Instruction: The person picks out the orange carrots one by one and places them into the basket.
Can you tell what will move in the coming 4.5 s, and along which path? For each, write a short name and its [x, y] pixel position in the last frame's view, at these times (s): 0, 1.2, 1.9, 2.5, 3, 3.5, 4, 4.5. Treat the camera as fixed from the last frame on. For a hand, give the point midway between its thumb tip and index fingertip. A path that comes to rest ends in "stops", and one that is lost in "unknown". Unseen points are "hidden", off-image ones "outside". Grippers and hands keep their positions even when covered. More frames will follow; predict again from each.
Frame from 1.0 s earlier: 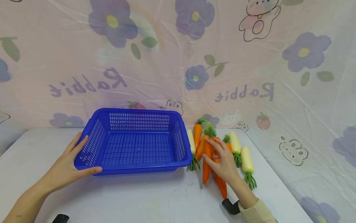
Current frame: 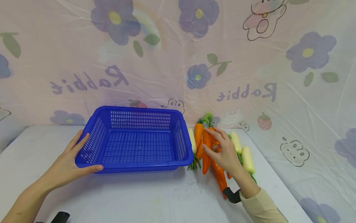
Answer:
orange carrot with green top: [207, 150] [200, 134] [189, 131] [179, 127] [170, 124] [162, 123] [155, 122] [148, 123]
right hand: [206, 139] [197, 124] [186, 120] [175, 116] [166, 113] [157, 111] [149, 109] [141, 111]

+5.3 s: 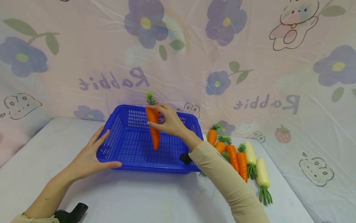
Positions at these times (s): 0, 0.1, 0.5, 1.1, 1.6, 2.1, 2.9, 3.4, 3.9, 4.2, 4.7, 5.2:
orange carrot with green top: [154, 126] [152, 126] [146, 128] [137, 131] [132, 134] [130, 139] [121, 144] stops
right hand: [148, 116] [147, 115] [141, 117] [131, 120] [127, 124] [125, 130] [123, 137] [124, 131] [128, 122] [130, 118] [140, 116] [159, 117]

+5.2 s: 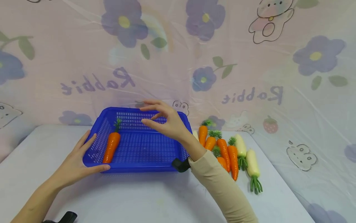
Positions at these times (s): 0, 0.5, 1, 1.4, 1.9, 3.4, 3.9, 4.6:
orange carrot with green top: [222, 164] [222, 164] [222, 164] [222, 164] [222, 164] [222, 164] [225, 177] [222, 177]
right hand: [144, 116] [163, 119] [184, 123] [192, 128] [199, 136] [214, 160] [217, 167] [215, 169]

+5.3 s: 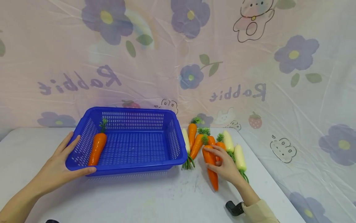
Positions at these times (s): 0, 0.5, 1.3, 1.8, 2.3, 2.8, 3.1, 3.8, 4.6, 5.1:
orange carrot with green top: [211, 167] [209, 160] [202, 150] [195, 145] [189, 138] [180, 132] [175, 130] [162, 123] [144, 119] [133, 118]
right hand: [207, 158] [207, 152] [201, 141] [194, 136] [187, 129] [176, 123] [171, 119] [158, 112] [139, 108] [128, 108]

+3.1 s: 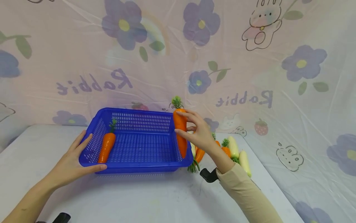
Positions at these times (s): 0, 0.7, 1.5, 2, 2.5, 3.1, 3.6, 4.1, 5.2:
orange carrot with green top: [181, 132] [170, 124] [153, 120] [143, 119] [137, 119] [132, 124] [130, 132] [129, 138] [119, 147]
right hand: [178, 122] [166, 114] [147, 110] [138, 109] [131, 109] [127, 115] [125, 125] [124, 131] [120, 137]

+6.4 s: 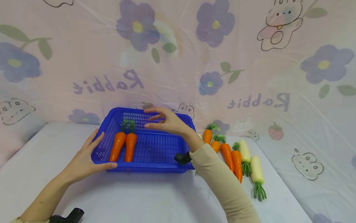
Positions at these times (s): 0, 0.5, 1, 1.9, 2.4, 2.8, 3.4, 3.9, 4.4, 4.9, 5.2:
small orange carrot with green top: [215, 147] [215, 147] [215, 147] [215, 147] [215, 147] [215, 147] [215, 147] [215, 147] [215, 151] [216, 156] [216, 157]
right hand: [147, 119] [160, 121] [177, 123] [198, 131] [203, 135] [206, 139] [209, 143] [211, 144] [213, 147] stops

